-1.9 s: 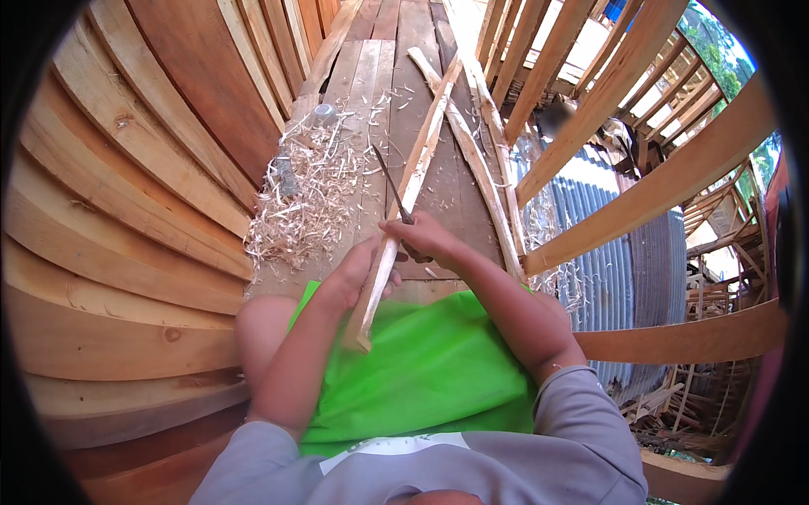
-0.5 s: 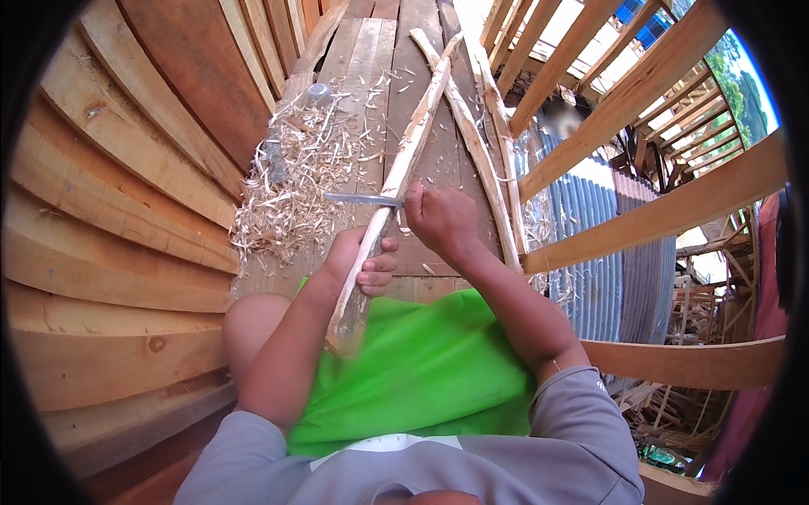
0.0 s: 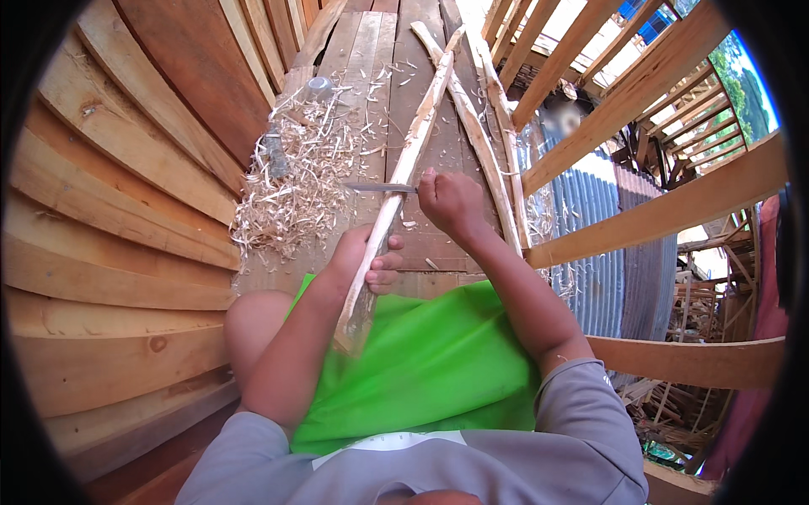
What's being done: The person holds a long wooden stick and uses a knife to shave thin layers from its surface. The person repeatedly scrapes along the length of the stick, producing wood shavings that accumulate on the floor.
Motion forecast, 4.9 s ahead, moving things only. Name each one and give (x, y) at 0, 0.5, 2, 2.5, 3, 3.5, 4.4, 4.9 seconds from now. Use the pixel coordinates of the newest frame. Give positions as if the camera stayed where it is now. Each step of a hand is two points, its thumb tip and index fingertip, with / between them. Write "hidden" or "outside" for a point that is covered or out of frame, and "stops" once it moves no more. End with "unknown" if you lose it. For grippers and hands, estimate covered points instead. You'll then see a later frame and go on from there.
knife with dark handle: (393, 188) (383, 200) (419, 155) (412, 167) (385, 198) (405, 160) (406, 162) (395, 171)
left hand: (384, 226)/(390, 242) (377, 224)/(381, 243) (391, 237)/(397, 254) (384, 233)/(391, 251) (381, 232)/(389, 251) (381, 226)/(385, 244) (367, 222)/(383, 252) (363, 219)/(383, 248)
right hand: (426, 171)/(435, 196) (408, 211)/(423, 217) (447, 157)/(448, 184) (437, 162)/(444, 188) (423, 171)/(430, 194) (432, 159)/(435, 187) (433, 164)/(440, 186) (426, 162)/(435, 188)

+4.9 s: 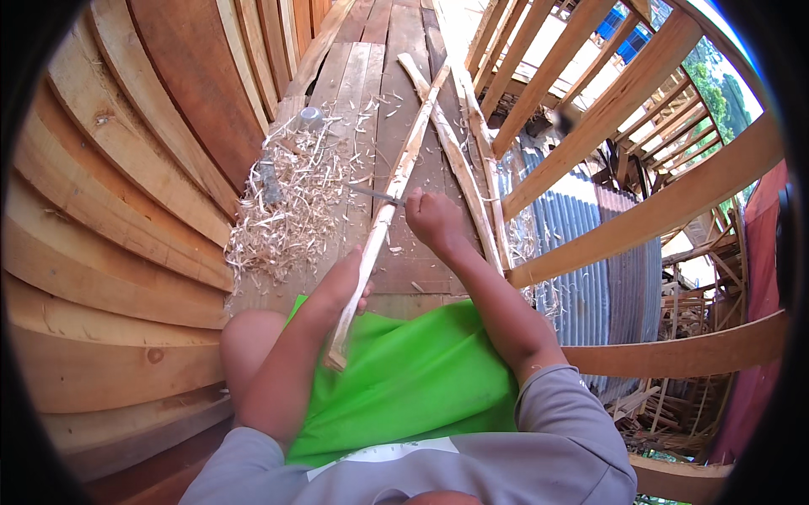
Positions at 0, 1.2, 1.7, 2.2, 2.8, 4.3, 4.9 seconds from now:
knife with dark handle: (384, 198) (385, 225) (409, 177) (406, 187) (371, 214) (419, 164) (423, 164)
left hand: (355, 243)/(374, 270) (358, 251)/(375, 278) (371, 257)/(387, 284) (367, 252)/(381, 276) (369, 250)/(371, 267) (379, 257)/(390, 286) (377, 257)/(392, 288)
right hand: (414, 190)/(422, 215) (408, 205)/(418, 223) (435, 180)/(435, 205) (437, 180)/(439, 209) (408, 198)/(418, 224) (438, 170)/(440, 191) (450, 167)/(447, 189)

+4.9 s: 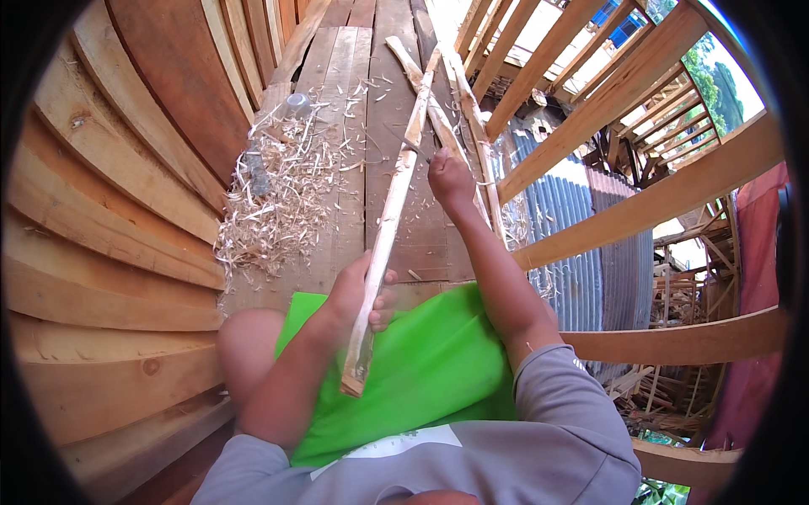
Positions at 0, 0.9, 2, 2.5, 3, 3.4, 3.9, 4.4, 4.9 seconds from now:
long wooden stick: (396, 199) (396, 200) (394, 194) (399, 195) (397, 200) (387, 206) (378, 214) (368, 209) (388, 205)
knife with dark handle: (413, 148) (404, 167) (425, 130) (415, 133) (420, 120) (399, 126) (381, 186) (352, 224) (408, 153)
left hand: (372, 248)/(389, 280) (370, 247)/(392, 275) (370, 245)/(395, 265) (374, 249)/(396, 269) (370, 247)/(398, 272) (364, 229)/(388, 262) (373, 234)/(378, 255) (357, 228)/(364, 253) (373, 250)/(379, 272)
right hand: (441, 151)/(439, 173) (433, 154)/(439, 171) (438, 148)/(434, 158) (421, 144)/(428, 172) (415, 139)/(433, 155) (415, 154)/(414, 163) (401, 204)/(413, 213) (386, 206)/(403, 234) (439, 157)/(440, 180)

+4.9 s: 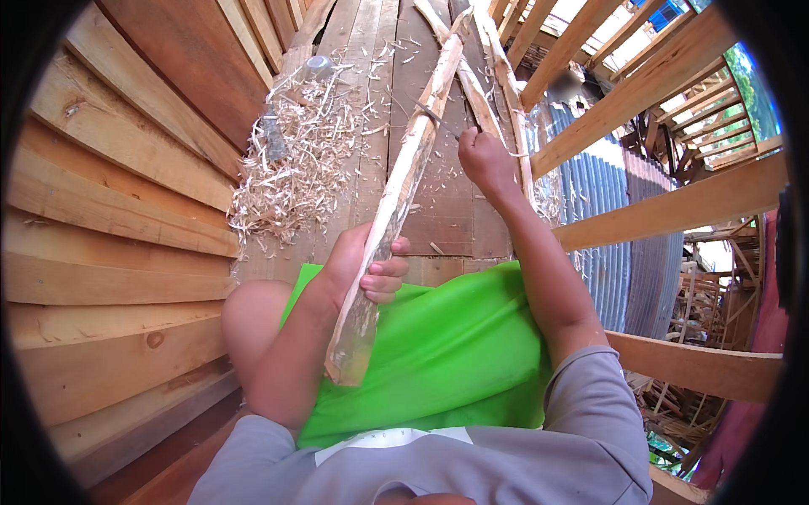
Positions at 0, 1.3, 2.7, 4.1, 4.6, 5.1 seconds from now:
long wooden stick: (406, 173) (398, 176) (393, 170) (401, 164) (396, 167) (395, 160)
knife with dark handle: (434, 117) (407, 147) (412, 131) (390, 169) (376, 186) (380, 167)
left hand: (388, 222)/(393, 247) (376, 208)/(389, 243) (365, 214)/(384, 251) (383, 221)/(381, 227) (388, 249)/(373, 228) (387, 245)/(375, 232)
right hand: (467, 123)/(468, 148) (442, 138)/(451, 165) (438, 137)/(445, 162) (427, 161)/(441, 186) (413, 169)/(433, 191) (419, 158)/(434, 184)

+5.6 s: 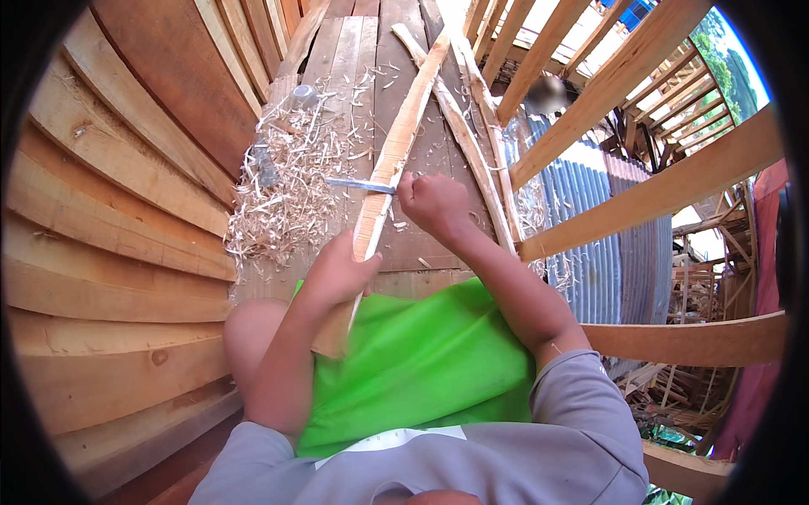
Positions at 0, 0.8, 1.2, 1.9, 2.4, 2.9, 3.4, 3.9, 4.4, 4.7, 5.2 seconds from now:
long wooden stick: (386, 179) (386, 188) (388, 187) (390, 188) (393, 189) (395, 188) (393, 191) (395, 195) (392, 194) stops
knife with dark handle: (372, 187) (390, 169) (398, 154) (404, 153) (392, 166) (480, 154) (406, 130) (395, 164) (388, 191) (382, 200) (385, 210)
left hand: (380, 259)/(368, 251) (386, 264)/(373, 252) (388, 264)/(375, 249) (390, 270)/(377, 251) (389, 271)/(376, 249) (393, 270)/(377, 253) (396, 264)/(380, 259) (384, 233)/(395, 255) (367, 222)/(399, 248) (366, 221)/(393, 252) (364, 221)/(391, 254)
right hand: (406, 182)/(421, 205) (423, 168)/(434, 192) (423, 151)/(443, 166) (431, 161)/(431, 168) (406, 179)/(420, 190) (497, 150)/(482, 162) (422, 153)/(417, 161) (421, 183)/(420, 191) (416, 200)/(418, 201) (414, 187)/(428, 212) (415, 192)/(431, 215)

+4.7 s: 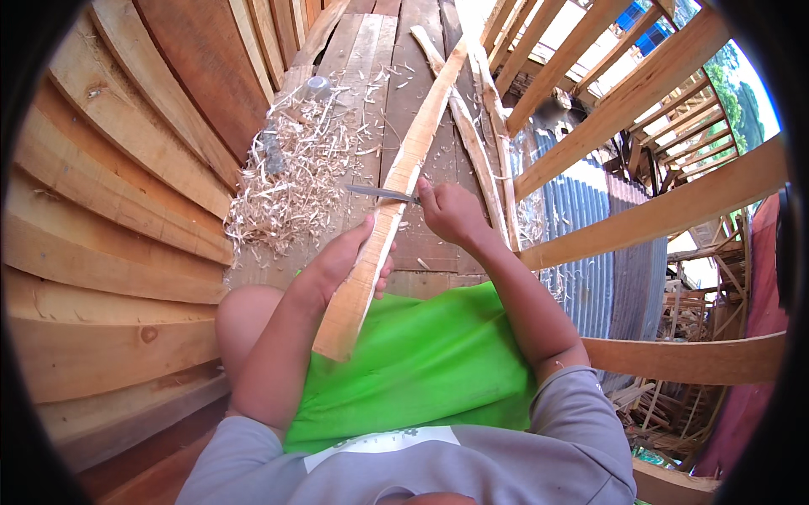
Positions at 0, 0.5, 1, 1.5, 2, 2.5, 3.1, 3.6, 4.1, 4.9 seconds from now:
knife with dark handle: (388, 194) (390, 205) (392, 204) (418, 171) (396, 187) (391, 182) (378, 191) (395, 168) (404, 165) (420, 138)
right hand: (421, 185)/(432, 211) (421, 190)/(435, 215) (426, 190)/(440, 212) (448, 165)/(456, 188) (432, 174)/(439, 190) (424, 182)/(434, 202) (425, 176)/(432, 197) (430, 171)/(437, 196) (440, 161)/(444, 184) (442, 157)/(444, 163)

